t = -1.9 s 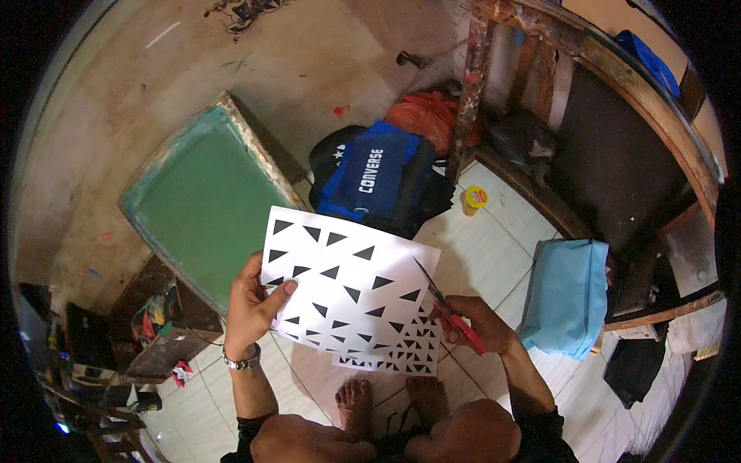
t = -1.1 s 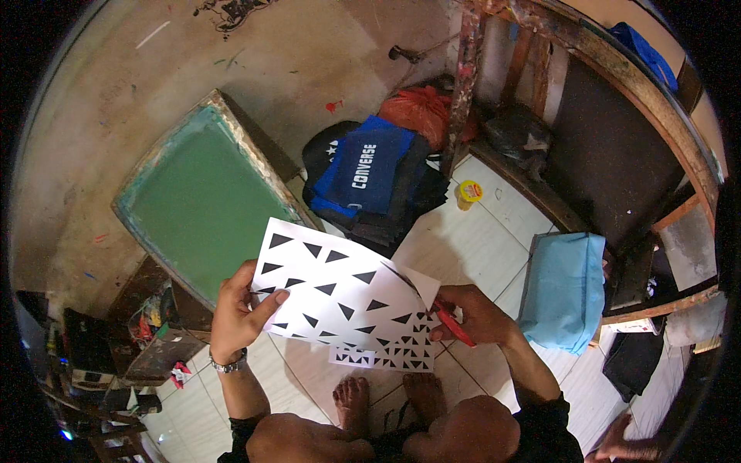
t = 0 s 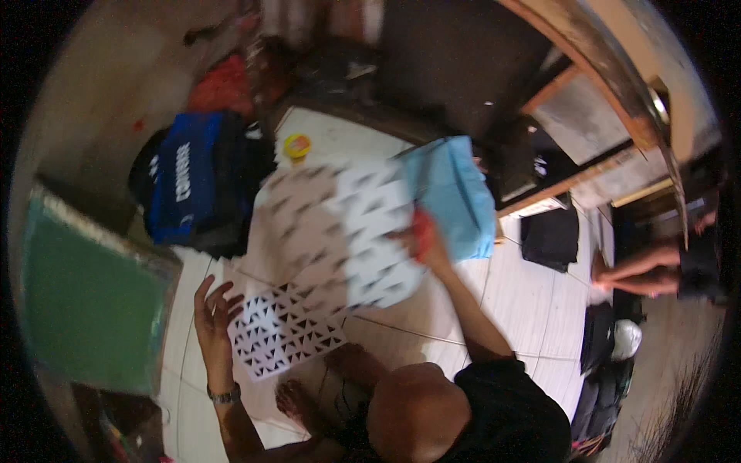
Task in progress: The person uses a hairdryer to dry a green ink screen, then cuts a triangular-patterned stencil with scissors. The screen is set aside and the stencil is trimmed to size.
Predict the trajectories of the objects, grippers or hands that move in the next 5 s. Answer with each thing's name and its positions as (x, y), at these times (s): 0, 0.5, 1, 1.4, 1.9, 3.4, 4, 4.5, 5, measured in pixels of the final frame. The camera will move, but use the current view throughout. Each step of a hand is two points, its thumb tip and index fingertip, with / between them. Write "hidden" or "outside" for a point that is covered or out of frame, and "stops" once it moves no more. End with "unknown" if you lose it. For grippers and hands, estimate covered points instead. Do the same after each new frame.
white sheet with sparse black triangles: (342, 235) (462, 194) stops
white sheet with dense black triangles: (284, 331) (284, 331) (258, 328) (263, 331) (256, 319) (262, 318) (259, 323) (218, 326) (248, 356)
red-handled scissors: (420, 229) (507, 187) (378, 245) (345, 227) (363, 273) (348, 306) (343, 312) (343, 312) (336, 310)
left hand: (222, 300)/(212, 279) (229, 333)/(213, 325) (239, 330)/(224, 314) (251, 362)/(246, 352) (274, 358)/(269, 350) (290, 355)/(291, 350) (300, 361)/(295, 351) (245, 360)/(235, 348) (247, 397)/(241, 378)
right hand: (390, 229)/(397, 203) (498, 188)/(503, 180) (368, 252)/(379, 259) (336, 232)/(343, 239) (364, 276)/(356, 292) (343, 307)/(346, 319) (337, 319)/(349, 329) (339, 317)/(348, 328) (332, 324)/(332, 326)

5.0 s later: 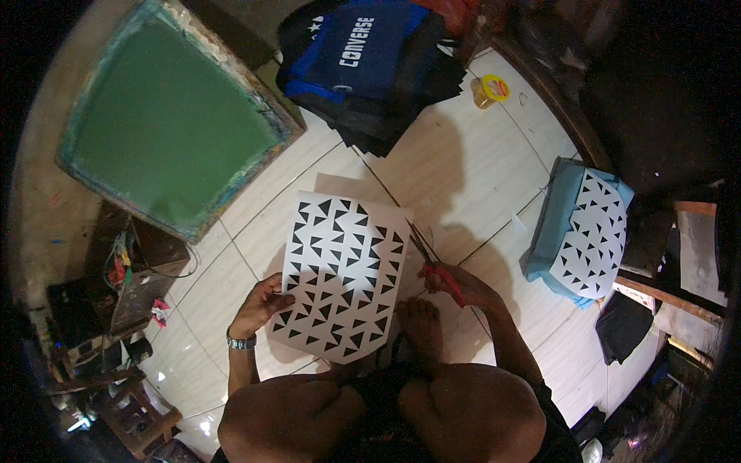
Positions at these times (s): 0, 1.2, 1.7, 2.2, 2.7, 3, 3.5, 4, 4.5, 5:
white sheet with dense black triangles: (342, 275) (347, 283) (351, 286) (370, 245) (410, 184) (414, 187) (402, 208) (435, 240) (603, 239) (600, 241)
red-handled scissors: (438, 267) (444, 274) (438, 277) (493, 265) (629, 343) hidden hidden hidden hidden hidden
left hand: (293, 300)/(298, 278) (294, 301)/(305, 279) (293, 302)/(307, 282) (318, 273)/(324, 250) (367, 244)/(365, 212) (376, 243)/(362, 202) (378, 260)/(365, 219) (403, 280)/(406, 244) (326, 238)/(320, 214) (257, 240)/(252, 224)
right hand: (428, 280)/(422, 278) (439, 281)/(438, 288) (434, 286)/(437, 288) (483, 276)/(487, 284) (616, 341)/(617, 333) unknown

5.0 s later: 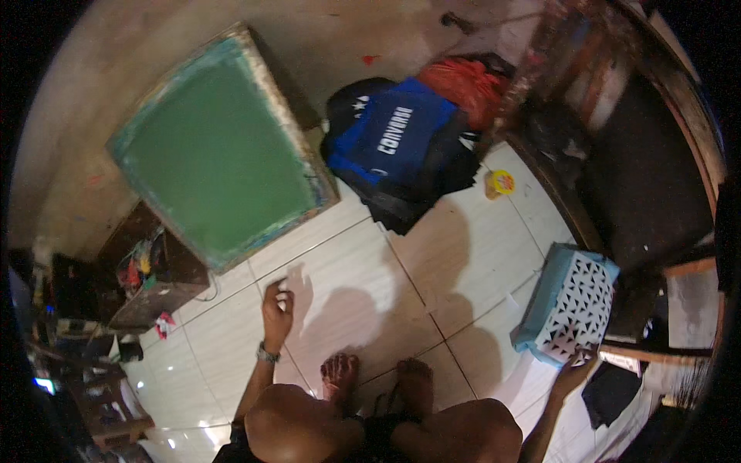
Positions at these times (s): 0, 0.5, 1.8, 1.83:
green wood-framed printing screen: (218, 156) (205, 164) (242, 296) (230, 289)
left hand: (285, 294)/(282, 279) (122, 185)/(112, 189) (188, 388)/(174, 371) (182, 393)/(171, 377)
right hand: (568, 350)/(582, 343) (455, 277)/(473, 257) (347, 274)/(350, 248) (342, 264)/(346, 236)

